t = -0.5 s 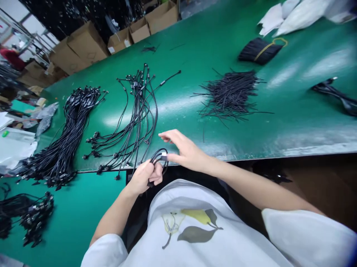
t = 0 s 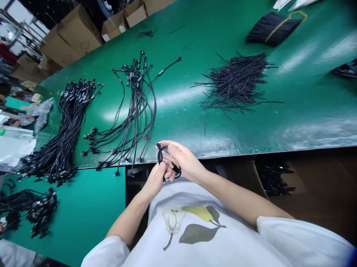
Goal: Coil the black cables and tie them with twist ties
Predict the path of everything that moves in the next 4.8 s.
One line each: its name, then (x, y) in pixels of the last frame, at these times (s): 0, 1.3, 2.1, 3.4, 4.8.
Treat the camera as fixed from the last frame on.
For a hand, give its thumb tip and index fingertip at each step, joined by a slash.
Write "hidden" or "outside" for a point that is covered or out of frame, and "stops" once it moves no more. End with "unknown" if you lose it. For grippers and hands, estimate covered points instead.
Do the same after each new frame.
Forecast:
black cable: (167, 162) (151, 148) (172, 160) (189, 165) (186, 151)
left hand: (163, 160)/(167, 172) (147, 140)/(154, 148) (171, 157)/(174, 166) (191, 169)/(188, 173) (181, 153)/(184, 163)
right hand: (167, 144)/(162, 147) (163, 160)/(165, 154) (174, 162)/(171, 159) (196, 165)/(199, 166) (219, 77)/(219, 78)

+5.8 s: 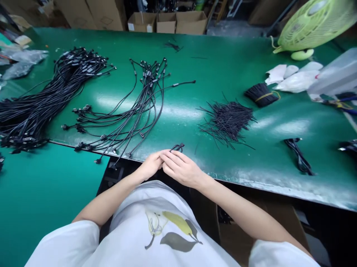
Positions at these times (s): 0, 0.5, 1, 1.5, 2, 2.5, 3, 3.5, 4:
black cable: (176, 150) (165, 161) (165, 159) (170, 166) (190, 140) (187, 144) (180, 145) (197, 160) (214, 149)
black twist tie: hidden hidden hidden hidden hidden hidden (170, 148) (180, 151) (189, 153)
left hand: (169, 156)/(173, 154) (167, 162)/(167, 167) (166, 159)/(162, 167) (169, 161)/(171, 158) unknown
right hand: (167, 168)/(164, 167) (164, 170)/(166, 172) (167, 167)/(161, 160) (166, 160)/(170, 157) (173, 140)/(173, 143) (173, 147)/(170, 145) (171, 150)/(172, 164) (196, 133)/(186, 142) (208, 143)/(190, 140)

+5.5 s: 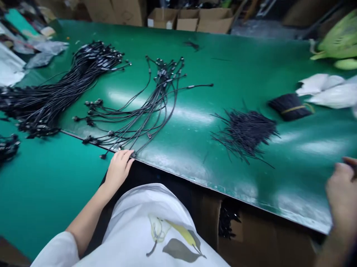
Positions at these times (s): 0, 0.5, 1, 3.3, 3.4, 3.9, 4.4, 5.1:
black cable: hidden hidden (168, 122) (127, 134) (140, 142) (134, 138) (151, 161) (161, 155)
left hand: (133, 158)/(135, 152) (133, 163)/(135, 152) (127, 140)/(131, 138) (84, 141)/(88, 140) (106, 142)/(108, 141) (97, 143)/(108, 146) (144, 151)/(151, 152) (152, 149)/(155, 164)

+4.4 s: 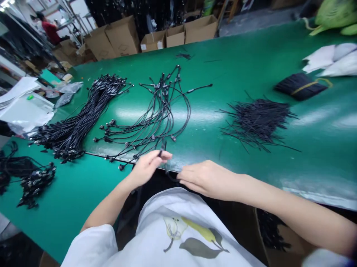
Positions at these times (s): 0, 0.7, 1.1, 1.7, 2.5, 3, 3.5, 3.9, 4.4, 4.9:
black cable: (166, 165) (173, 158) (177, 162) (184, 175) (186, 179) (193, 183) (199, 177) (194, 166) (196, 168) (211, 159)
black twist tie: hidden hidden hidden hidden hidden hidden hidden hidden (302, 116) (239, 154)
left hand: (158, 156)/(164, 157) (165, 154)/(171, 167) (168, 157)/(170, 173) (186, 177)/(187, 185) (188, 181)/(181, 188) (193, 185)/(188, 189) (199, 174)/(192, 184) (197, 167)/(195, 175) (198, 169)/(197, 176) (211, 161)/(211, 156)
right hand: (183, 174)/(185, 177) (179, 145)/(178, 153) (185, 147)/(183, 155) (192, 142)/(177, 152) (191, 183)/(191, 184) (196, 188)/(199, 187) (230, 157)/(223, 158) (289, 113)/(283, 113) (303, 121)/(295, 123) (241, 153)/(239, 156)

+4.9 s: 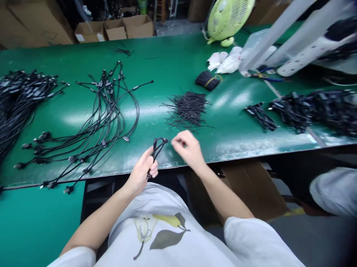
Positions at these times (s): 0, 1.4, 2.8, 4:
black cable: (156, 152) (138, 180) (137, 149) (135, 161)
black twist tie: (176, 141) hidden hidden (135, 162)
left hand: (154, 155)/(157, 149) (147, 169)/(145, 172) (135, 167)/(145, 166) (136, 162)/(142, 158)
right hand: (177, 141)/(177, 143) (144, 166)/(137, 171) (137, 149)/(139, 154) (140, 163)/(142, 165)

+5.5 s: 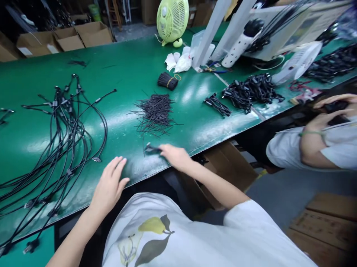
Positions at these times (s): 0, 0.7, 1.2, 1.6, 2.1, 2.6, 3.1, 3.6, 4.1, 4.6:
black cable: hidden hidden (51, 173) outside (83, 196) (47, 194) (88, 194) (97, 196) (107, 207) (89, 196)
left hand: (128, 180)/(128, 164) (77, 182)/(74, 173) (22, 241)/(38, 224) outside (77, 210)/(87, 205) outside/(2, 217) (86, 206)/(95, 203) (90, 196)/(102, 201) (112, 206)/(121, 211) (92, 189)/(96, 195)
right hand: (162, 154)/(161, 150) (164, 126)/(160, 125) (59, 128)/(65, 128) unknown

